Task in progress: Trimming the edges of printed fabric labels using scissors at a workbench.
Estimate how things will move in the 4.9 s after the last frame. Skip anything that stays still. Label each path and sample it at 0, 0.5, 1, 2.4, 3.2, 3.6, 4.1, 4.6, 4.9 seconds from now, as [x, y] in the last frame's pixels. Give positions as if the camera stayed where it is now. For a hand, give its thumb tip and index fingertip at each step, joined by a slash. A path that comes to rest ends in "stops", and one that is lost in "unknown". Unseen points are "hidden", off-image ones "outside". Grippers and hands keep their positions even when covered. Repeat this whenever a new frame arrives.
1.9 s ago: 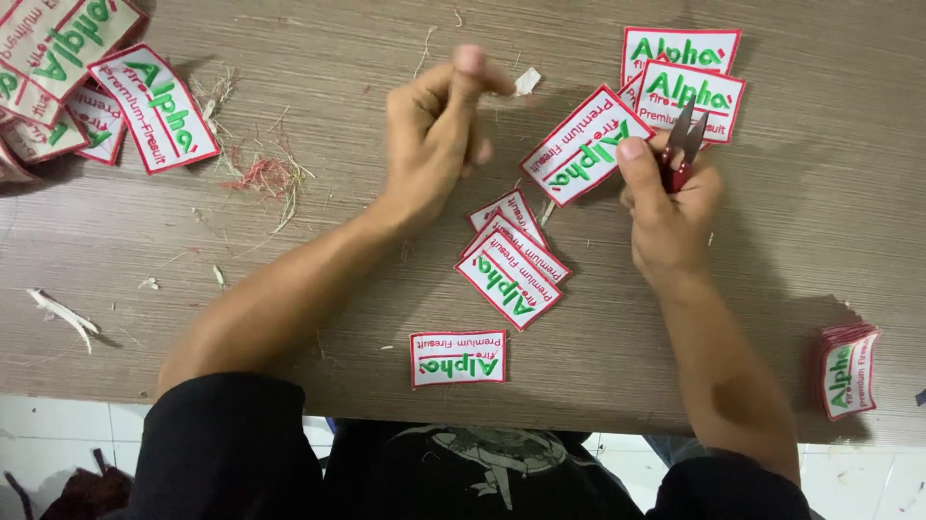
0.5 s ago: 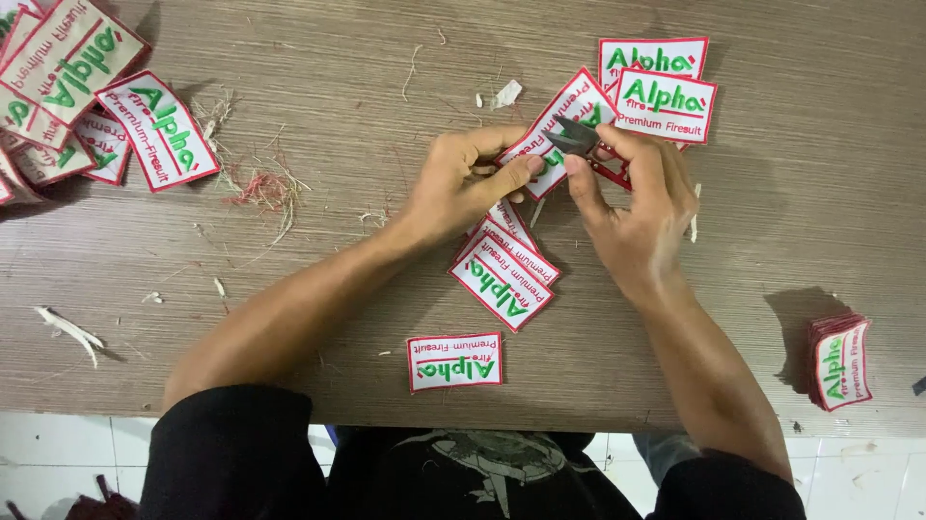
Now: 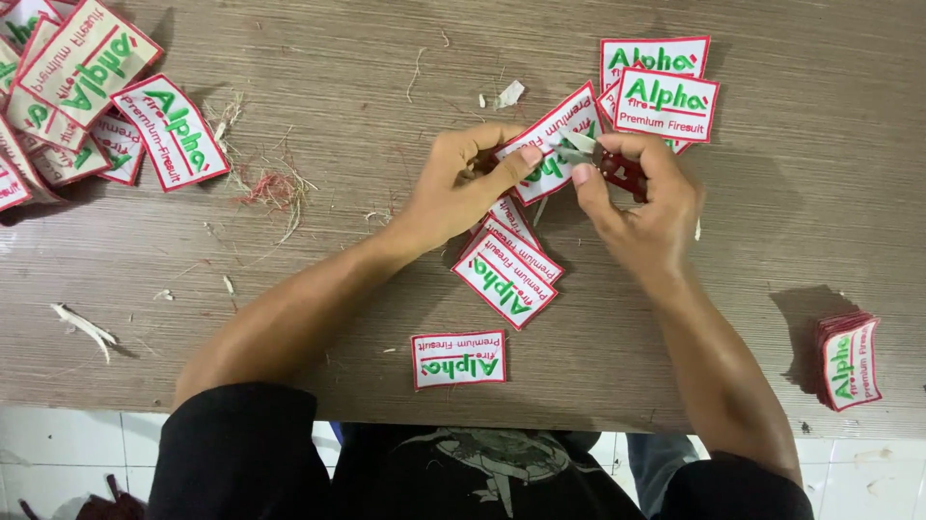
red-handled thread snips: [602, 157] [597, 167] [650, 161] [662, 149] [621, 152] [601, 165] [594, 170] [605, 175] [602, 184]
white Alpha label with red border: [556, 143] [559, 151] [574, 158] [560, 128] [542, 133] [538, 131] [542, 138] stops
left hand: [540, 153]/[550, 143] [542, 157]/[552, 152] [551, 169]/[550, 120] [557, 169]/[551, 123] [532, 153]/[537, 145] [531, 153]/[542, 149] [535, 163]/[536, 165] [539, 168]/[548, 153] [538, 169]/[542, 150]
right hand: [581, 165]/[606, 142] [581, 163]/[600, 151] [615, 142]/[630, 175] [596, 148]/[600, 143] [633, 154]/[621, 144] [583, 171]/[619, 152] [572, 179]/[614, 161] [582, 179]/[613, 169] [573, 184]/[608, 178]

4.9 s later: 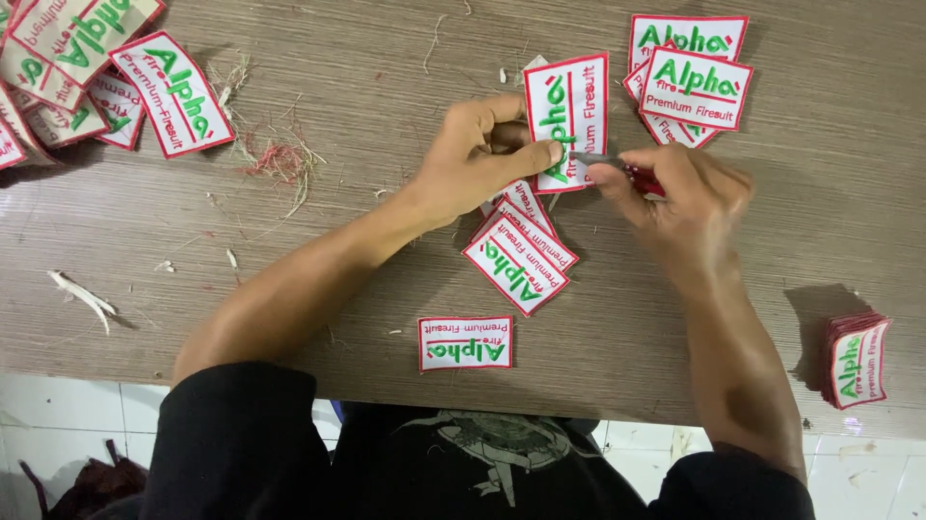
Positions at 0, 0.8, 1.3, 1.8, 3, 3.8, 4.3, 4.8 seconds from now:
red-handled thread snips: [624, 170] [635, 175] [636, 167] [652, 157] [551, 217] [610, 153] [617, 173] [635, 180]
white Alpha label with red border: [567, 123] [571, 154] [571, 148] [584, 138] [689, 81] stops
white Alpha label with red border: [515, 266] [515, 266] [515, 266] [515, 266] [525, 229] [546, 172] [547, 206] [568, 192]
white Alpha label with red border: [530, 244] [530, 244] [530, 244] [530, 244] [541, 207] [565, 241] stops
white Alpha label with red border: [517, 207] [517, 207] [517, 207] [517, 207] [543, 181] hidden hidden hidden
left hand: [559, 152]/[563, 132] [522, 77]/[546, 60] [499, 55]/[536, 57] [519, 89]/[537, 38] [466, 67]/[518, 99] [512, 68]/[533, 95] [545, 105]/[553, 141] [554, 164]/[560, 134]
right hand: [594, 169]/[630, 165] [595, 162]/[616, 196] [601, 158]/[607, 189] [615, 154]/[629, 191] [518, 231]/[539, 207] [579, 162]/[602, 182] [562, 168]/[570, 183] [593, 164]/[628, 205]

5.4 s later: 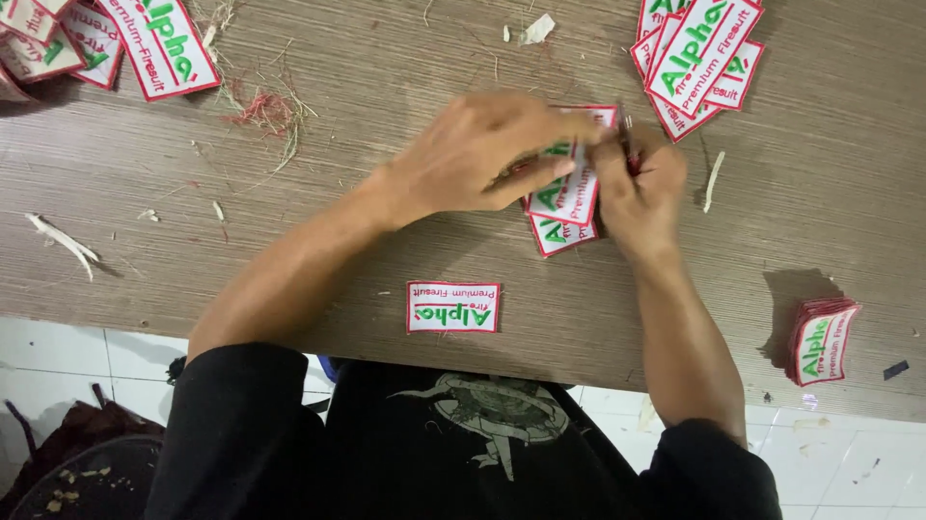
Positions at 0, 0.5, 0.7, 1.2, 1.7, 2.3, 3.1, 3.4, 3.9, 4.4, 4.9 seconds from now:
red-handled thread snips: [629, 147] [601, 153] [628, 147] [643, 205] [589, 303] [605, 304] [560, 356] [551, 382] [564, 401] [550, 388] [545, 404]
white Alpha label with red border: [573, 163] [562, 165] [583, 158] [578, 243] [524, 359] [542, 328] [493, 378] [491, 413] [488, 423] [479, 431] [496, 441]
left hand: [569, 164]/[594, 139] [561, 180]/[510, 207] [560, 194]/[506, 223] [544, 230]/[518, 231] [489, 367]/[499, 346] [414, 280]/[468, 298] [483, 341]/[493, 324] [481, 365]/[490, 329] [472, 381]/[473, 328] [478, 392]/[482, 345] [476, 394]/[485, 358]
right hand: [605, 135]/[618, 174] [574, 140]/[592, 164] [605, 125]/[614, 147] [607, 192]/[646, 245] [559, 289]/[576, 327] [572, 296]/[563, 322] [551, 357]/[562, 339] [531, 370]/[560, 364] [536, 390]/[571, 387] [538, 374]/[555, 373] [523, 393]/[554, 391]

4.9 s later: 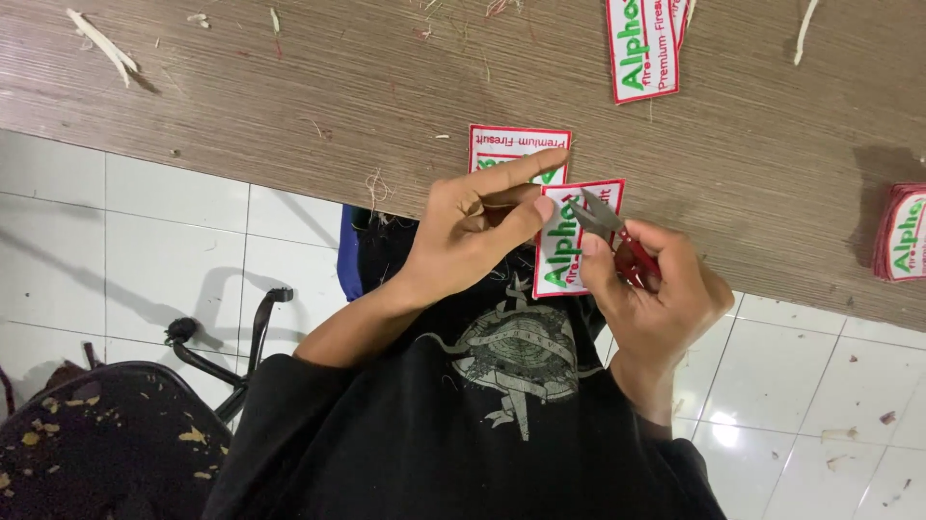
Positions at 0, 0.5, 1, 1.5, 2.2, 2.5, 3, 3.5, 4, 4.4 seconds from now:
red-handled thread snips: [619, 240] [619, 239] [624, 231] [621, 226] [626, 230] [620, 222] [613, 232] [616, 228] [622, 220] [647, 221]
white Alpha label with red border: [577, 238] [567, 238] [591, 214] [589, 213] [589, 213] [588, 207] [580, 210] [580, 210] [579, 207] [579, 214]
left hand: [550, 200]/[564, 152] [541, 203]/[552, 135] [549, 195]/[546, 126] [552, 197]/[546, 126] [550, 194]/[542, 121] [550, 196]/[537, 120] [548, 200]/[537, 122] [547, 192]/[536, 118] [550, 190]/[542, 114] [552, 192]/[546, 112]
right hand: [594, 226]/[629, 225] [599, 222]/[629, 224] [605, 216]/[644, 217] [599, 217]/[639, 218] [600, 217]/[643, 218] [603, 214]/[636, 216] [591, 213]/[618, 218] [594, 209]/[622, 214] [596, 212]/[638, 215] [633, 215]/[657, 212]

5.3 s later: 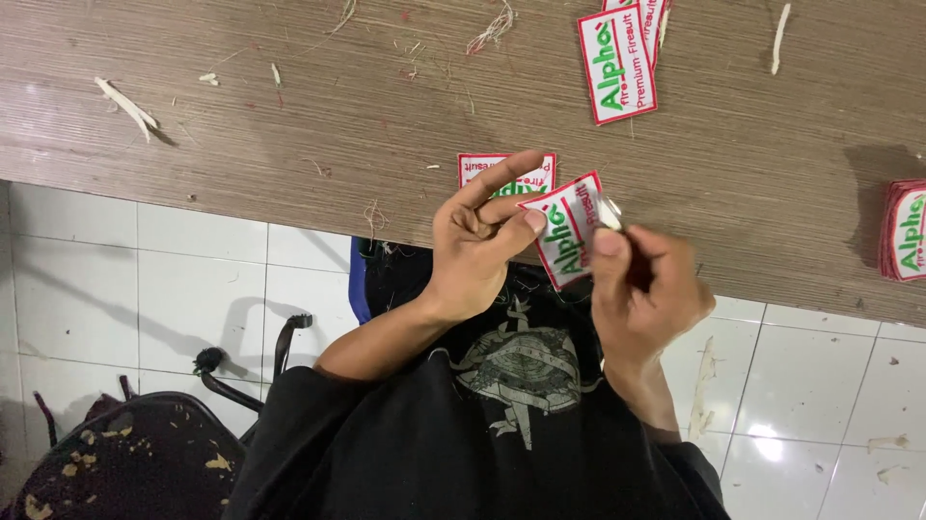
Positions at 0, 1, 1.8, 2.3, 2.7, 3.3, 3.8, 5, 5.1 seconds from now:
red-handled thread snips: [622, 234] [652, 206] [719, 194] [720, 200] [678, 205] [609, 228] [615, 232] [655, 225] [633, 230]
white Alpha label with red border: [567, 230] [561, 234] [607, 195] [613, 185] [595, 168] [556, 260] [571, 271] [524, 249] [524, 254]
left hand: [544, 216]/[532, 155] [454, 143]/[418, 72] [524, 185]/[533, 179] [508, 181]/[512, 179] [553, 212]/[556, 174] [538, 222]/[548, 212] [548, 233]/[561, 225] [543, 230]/[532, 247] [549, 235]/[542, 248]
right hand: [616, 232]/[631, 227] [602, 202]/[602, 211] [675, 174]/[662, 188] [679, 175]/[657, 189] [646, 183]/[629, 211] [597, 228]/[587, 226] [597, 232]/[584, 243] [603, 229]/[617, 204] [585, 210]/[590, 208]

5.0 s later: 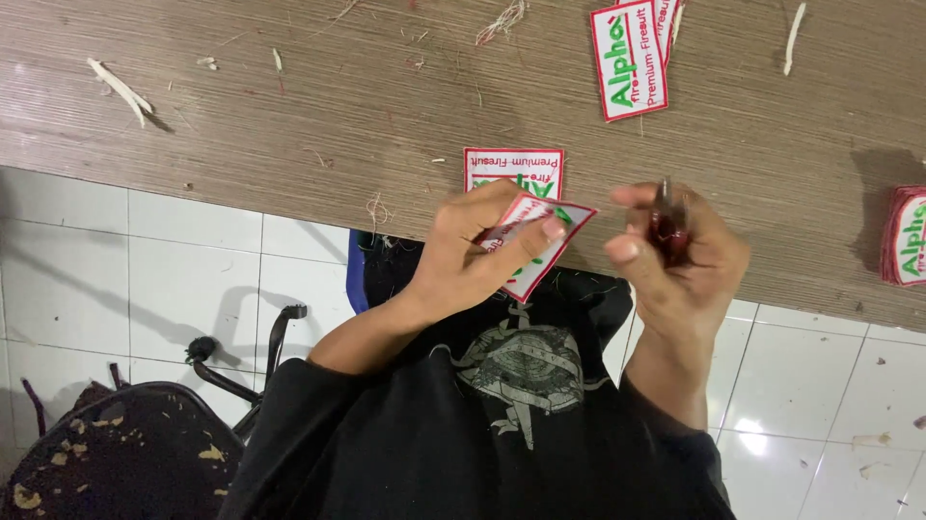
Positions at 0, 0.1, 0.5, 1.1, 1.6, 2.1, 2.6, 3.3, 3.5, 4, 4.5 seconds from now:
red-handled thread snips: [667, 224] [643, 229] [650, 227] [641, 239] [642, 240] [646, 242] [655, 242] [655, 232] [674, 212] [695, 200] [671, 206]
white Alpha label with red border: [532, 246] [531, 251] [532, 245] [533, 246] [533, 249] [536, 249] [537, 249] [552, 235] [567, 219] [598, 164] [572, 183]
left hand: [552, 227]/[541, 244] [558, 232]/[550, 245] [547, 223]/[527, 251] [551, 223]/[530, 252] [553, 226]/[531, 250] [554, 228]/[536, 251] [553, 226]/[533, 252] [551, 211]/[558, 199] [446, 143]/[462, 131] [506, 196]/[519, 206] [517, 150]/[517, 129]
right hand: [613, 227]/[627, 202] [595, 207]/[600, 206] [632, 219]/[627, 223] [621, 227]/[623, 240] [620, 227]/[622, 240] [623, 226]/[625, 243] [632, 224]/[633, 242] [621, 209]/[612, 224] [636, 194]/[629, 209] [654, 182]/[650, 193] [630, 192]/[625, 204]

